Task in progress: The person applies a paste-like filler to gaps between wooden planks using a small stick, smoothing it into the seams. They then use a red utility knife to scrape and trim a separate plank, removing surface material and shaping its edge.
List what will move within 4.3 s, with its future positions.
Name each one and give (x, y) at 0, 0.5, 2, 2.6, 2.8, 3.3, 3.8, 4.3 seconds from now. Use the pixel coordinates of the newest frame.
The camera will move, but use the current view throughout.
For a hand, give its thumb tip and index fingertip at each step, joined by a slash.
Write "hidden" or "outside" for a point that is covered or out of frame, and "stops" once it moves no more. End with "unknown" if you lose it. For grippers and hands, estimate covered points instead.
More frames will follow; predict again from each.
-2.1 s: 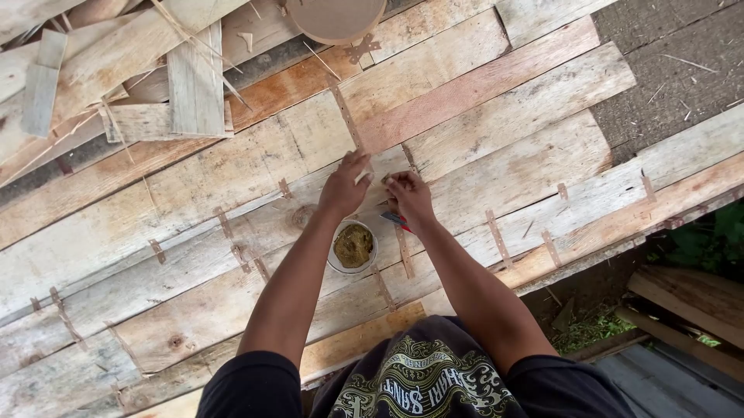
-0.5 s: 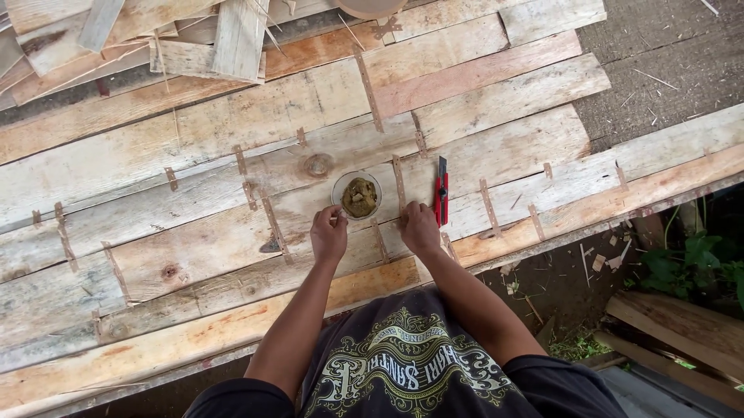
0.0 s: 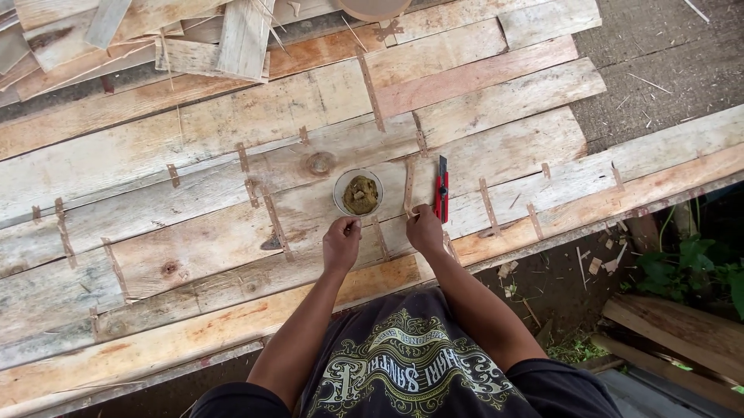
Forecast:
brown perforated paper tape strip: (409, 188) (368, 210) (356, 191) (356, 190) (358, 192) (390, 156) (406, 15) outside
left hand: (358, 224)/(359, 222) (365, 200)/(372, 207) (352, 192)/(358, 182) (363, 197)/(319, 178) (363, 205)/(322, 184) (348, 179)/(325, 163) (381, 83)/(374, 55) (395, 74)/(381, 43)
right hand: (413, 218)/(414, 213) (388, 223)/(383, 214) (373, 213)/(376, 224) (372, 211)/(381, 222) (370, 211)/(378, 223) (414, 190)/(414, 195) (424, 55)/(427, 54) (417, 45)/(418, 47)

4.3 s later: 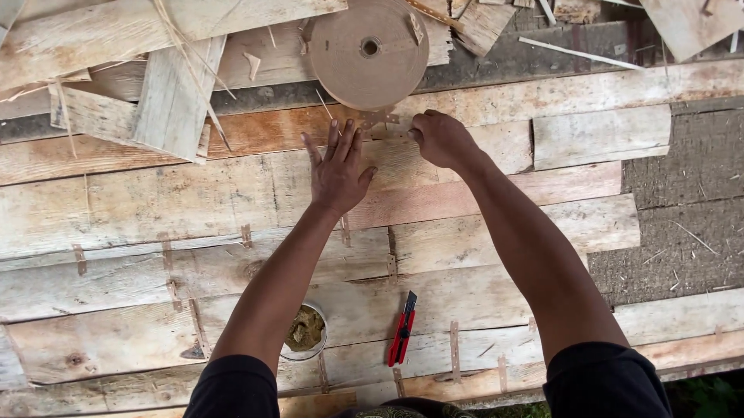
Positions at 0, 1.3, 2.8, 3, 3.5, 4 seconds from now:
brown perforated paper tape strip: (391, 135) (388, 136) (406, 144) (407, 131) (400, 123) (407, 160)
left hand: (375, 169)/(362, 129) (385, 173)/(366, 127) (403, 195)/(402, 139) (396, 161)/(368, 113) (381, 169)/(362, 126) (356, 164)/(353, 137)
right hand: (413, 134)/(415, 133) (411, 138)/(415, 143) (408, 149)/(423, 138) (397, 136)/(418, 113) (390, 140)/(409, 112) (406, 167)/(402, 165)

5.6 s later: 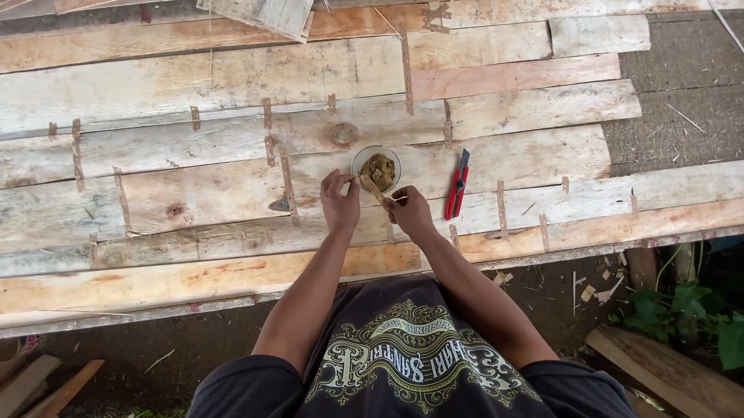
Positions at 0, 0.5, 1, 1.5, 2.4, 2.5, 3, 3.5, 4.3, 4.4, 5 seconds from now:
brown perforated paper tape strip: (374, 190) (374, 188) (377, 191) (389, 197) (274, 132) (255, 118) (226, 64) (242, 50) (228, 55) (231, 55) (239, 59)
left hand: (357, 180)/(356, 180) (385, 206)/(375, 181) (387, 211)/(375, 183) (387, 212)/(372, 184) (231, 130)/(226, 118) (217, 114)/(211, 104) (216, 89)/(212, 88) (211, 64)/(201, 32) (229, 66)/(218, 37) (229, 65)/(220, 35) (237, 76)/(240, 42)
right hand: (388, 199)/(395, 198) (384, 191)/(399, 192) (384, 200)/(387, 209) (401, 202)/(402, 212) (270, 146)/(267, 146) (244, 133)/(247, 130) (215, 87)/(218, 89) (230, 68)/(233, 68) (230, 65)/(230, 78) (235, 67)/(233, 78) (241, 69)/(238, 77)

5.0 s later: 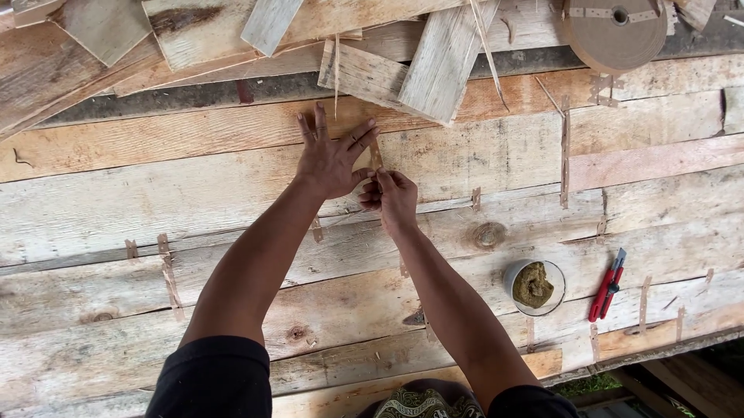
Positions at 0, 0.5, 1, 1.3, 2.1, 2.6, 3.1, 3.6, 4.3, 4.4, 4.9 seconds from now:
brown perforated paper tape strip: (374, 153) (374, 154) (377, 158) (416, 168) (387, 88) (388, 91) (432, 169) (538, 296) (549, 299) (549, 295) (548, 303)
left hand: (372, 175)/(374, 129) (374, 178)/(373, 134) (374, 186)/(373, 132) (372, 188)/(375, 132) (374, 198)/(376, 141) (372, 205)/(378, 154) (394, 193)/(388, 161) (499, 289)/(512, 265) (546, 343)/(559, 295) (545, 340)/(558, 293) (545, 336)/(553, 289)
right hand: (379, 167)/(374, 177) (378, 168)/(374, 177) (384, 166)/(388, 177) (422, 177)/(424, 187) (370, 125)/(393, 105) (373, 137)/(391, 107) (433, 189)/(426, 184) (536, 313)/(534, 295) (552, 304)/(560, 305) (554, 302)/(560, 305) (553, 312)/(562, 313)

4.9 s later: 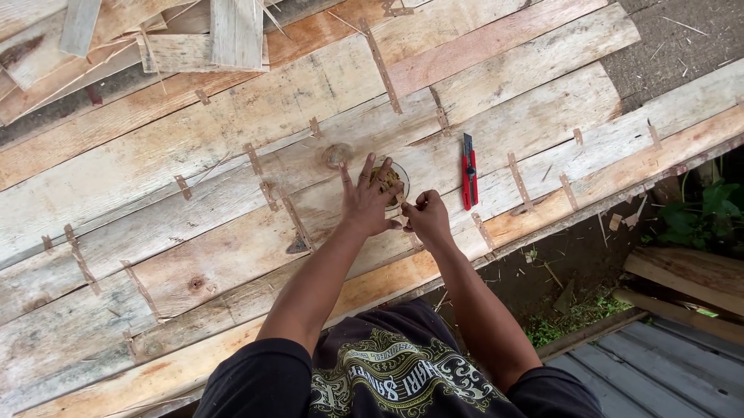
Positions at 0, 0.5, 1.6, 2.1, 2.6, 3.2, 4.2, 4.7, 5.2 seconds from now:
brown perforated paper tape strip: (399, 197) (320, 201) (85, 163) (90, 171) (91, 167) (80, 159) (86, 161) (91, 161) (84, 127)
left hand: (402, 226)/(400, 184) (307, 211)/(289, 178) (83, 169)/(67, 144) (89, 173)/(86, 151) (94, 175)/(87, 150) (90, 168)/(67, 138) (90, 144)/(68, 134) (99, 154)/(61, 129) (95, 154)/(64, 131)
right hand: (405, 203)/(417, 203) (326, 212)/(327, 209) (81, 167)/(95, 173) (85, 169)/(100, 175) (87, 170)/(96, 173) (83, 168)/(99, 173) (85, 172)/(103, 176) (85, 170)/(104, 174) (71, 148)/(97, 135)

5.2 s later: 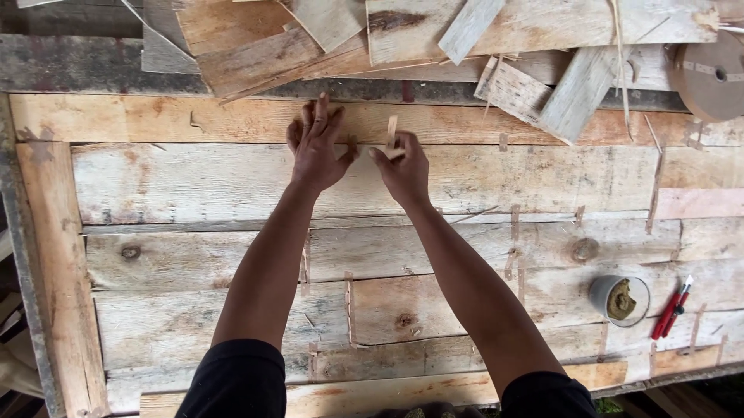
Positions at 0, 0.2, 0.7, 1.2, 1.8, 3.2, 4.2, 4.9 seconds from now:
brown perforated paper tape strip: (392, 131) (375, 103) (382, 115) (385, 296) (455, 374) (600, 358) (629, 302) (607, 285)
left hand: (358, 149)/(343, 111) (356, 161)/(343, 114) (359, 166)/(346, 125) (382, 289)/(380, 286) (454, 374)/(454, 376) (570, 349)/(569, 336) (617, 322)/(620, 308) (595, 282)/(588, 278)
right hand: (371, 149)/(392, 140) (355, 150)/(379, 114) (360, 165)/(383, 122) (394, 304)/(386, 302) (455, 376)/(459, 347) (609, 365)/(604, 361) (634, 305)/(633, 303) (614, 287)/(620, 284)

